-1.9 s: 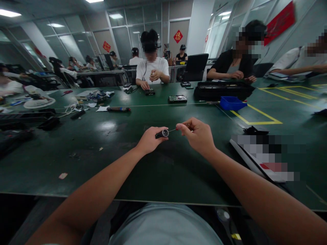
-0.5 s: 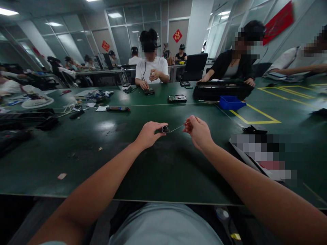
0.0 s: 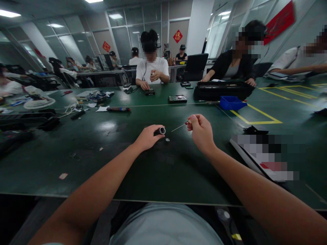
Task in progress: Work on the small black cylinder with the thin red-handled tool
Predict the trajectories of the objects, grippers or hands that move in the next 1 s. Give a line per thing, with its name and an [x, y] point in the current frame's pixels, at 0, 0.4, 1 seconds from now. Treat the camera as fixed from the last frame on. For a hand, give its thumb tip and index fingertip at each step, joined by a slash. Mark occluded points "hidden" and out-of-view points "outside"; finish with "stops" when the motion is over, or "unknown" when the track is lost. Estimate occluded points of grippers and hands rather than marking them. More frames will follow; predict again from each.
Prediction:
small black cylinder with silver rim: [160, 131] [155, 125] [170, 143]
thin red-handled screwdriver: [185, 123] [181, 125] [180, 128]
left hand: [164, 135]/[165, 128] [159, 126]/[160, 123] [173, 147]/[173, 143]
right hand: [191, 115]/[188, 121] [184, 120]/[182, 123] [181, 121]/[180, 125]

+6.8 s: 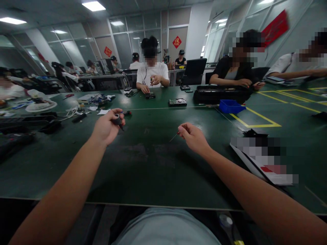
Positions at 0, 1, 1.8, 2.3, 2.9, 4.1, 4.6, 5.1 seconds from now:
small black cylinder with silver rim: [117, 120] [162, 137] [162, 136] [162, 136] [163, 136] [162, 136] [162, 135] [169, 151]
thin red-handled screwdriver: [178, 133] [180, 130] [178, 130] [176, 133] [177, 132] [183, 127] stops
left hand: [118, 118]/[120, 112] [165, 141]/[168, 133] [167, 140]/[167, 132] [167, 140]/[167, 132] [167, 141]/[167, 133] [166, 140]/[167, 132] [168, 138]/[167, 133] [173, 155]/[174, 150]
right hand: [179, 127]/[178, 130] [184, 124]/[182, 126] [180, 125]/[182, 131] [175, 133]/[179, 134] [181, 128]/[177, 129] [189, 119]/[186, 124] [187, 121]/[185, 123] [186, 122]/[183, 124]

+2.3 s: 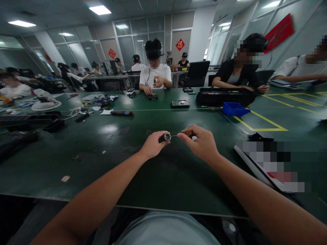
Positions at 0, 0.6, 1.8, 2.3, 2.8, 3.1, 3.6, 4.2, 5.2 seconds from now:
small black cylinder with silver rim: [165, 137] [165, 138] [165, 137] [165, 137] [172, 153] [171, 148] [127, 141] [64, 132] hidden
thin red-handled screwdriver: [179, 135] [180, 134] [186, 129] [186, 128] [185, 129] stops
left hand: [170, 142]/[170, 134] [170, 143]/[170, 134] [169, 142]/[170, 133] [171, 140]/[170, 134] [176, 157]/[176, 153] [176, 152]/[176, 149] [151, 122]/[151, 123] [67, 131]/[66, 125] unknown
right hand: [178, 135]/[182, 136] [184, 130]/[180, 130] [192, 121]/[189, 126] [191, 123]/[188, 125] [189, 124]/[187, 126] [189, 123]/[187, 126] [190, 123]/[187, 126] [188, 124]/[186, 128] [187, 125]/[185, 128]

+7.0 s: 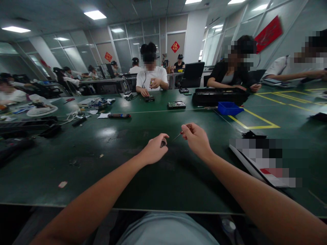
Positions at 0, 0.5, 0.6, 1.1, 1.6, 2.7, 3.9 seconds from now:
right hand: [182, 125]/[182, 132] [180, 127]/[179, 129] [179, 128]/[178, 130] [180, 128]/[178, 129] [175, 132]/[180, 137] [179, 130]/[174, 132] [185, 123]/[182, 128]

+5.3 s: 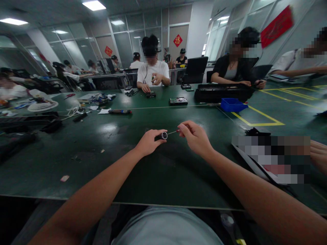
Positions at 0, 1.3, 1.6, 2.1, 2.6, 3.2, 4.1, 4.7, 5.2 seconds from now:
right hand: [181, 126]/[178, 129] [186, 120]/[184, 125] [185, 121]/[183, 124] [185, 122]/[183, 125] [185, 122]/[182, 125] [178, 127]/[184, 133] [180, 128]/[176, 128] [185, 120]/[182, 125] [187, 120]/[185, 124]

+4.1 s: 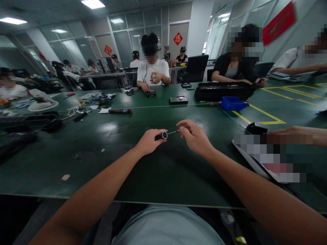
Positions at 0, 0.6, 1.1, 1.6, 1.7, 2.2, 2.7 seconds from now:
small black cylinder with silver rim: [161, 136] [164, 136] [164, 134] [163, 135] [163, 135] [163, 135] [157, 128]
thin red-handled screwdriver: [178, 131] [181, 127] [183, 126] [181, 127] [183, 125] [181, 128] [181, 129]
left hand: [166, 140]/[168, 132] [167, 140]/[170, 131] [168, 139]/[171, 130] [166, 139]/[169, 131] [166, 140]/[169, 131] [166, 140]/[168, 132] [161, 131]/[161, 123]
right hand: [180, 127]/[176, 127] [185, 119]/[182, 124] [187, 119]/[185, 123] [185, 121]/[183, 125] [188, 119]/[185, 122] [184, 122]/[182, 125] [183, 122]/[181, 126]

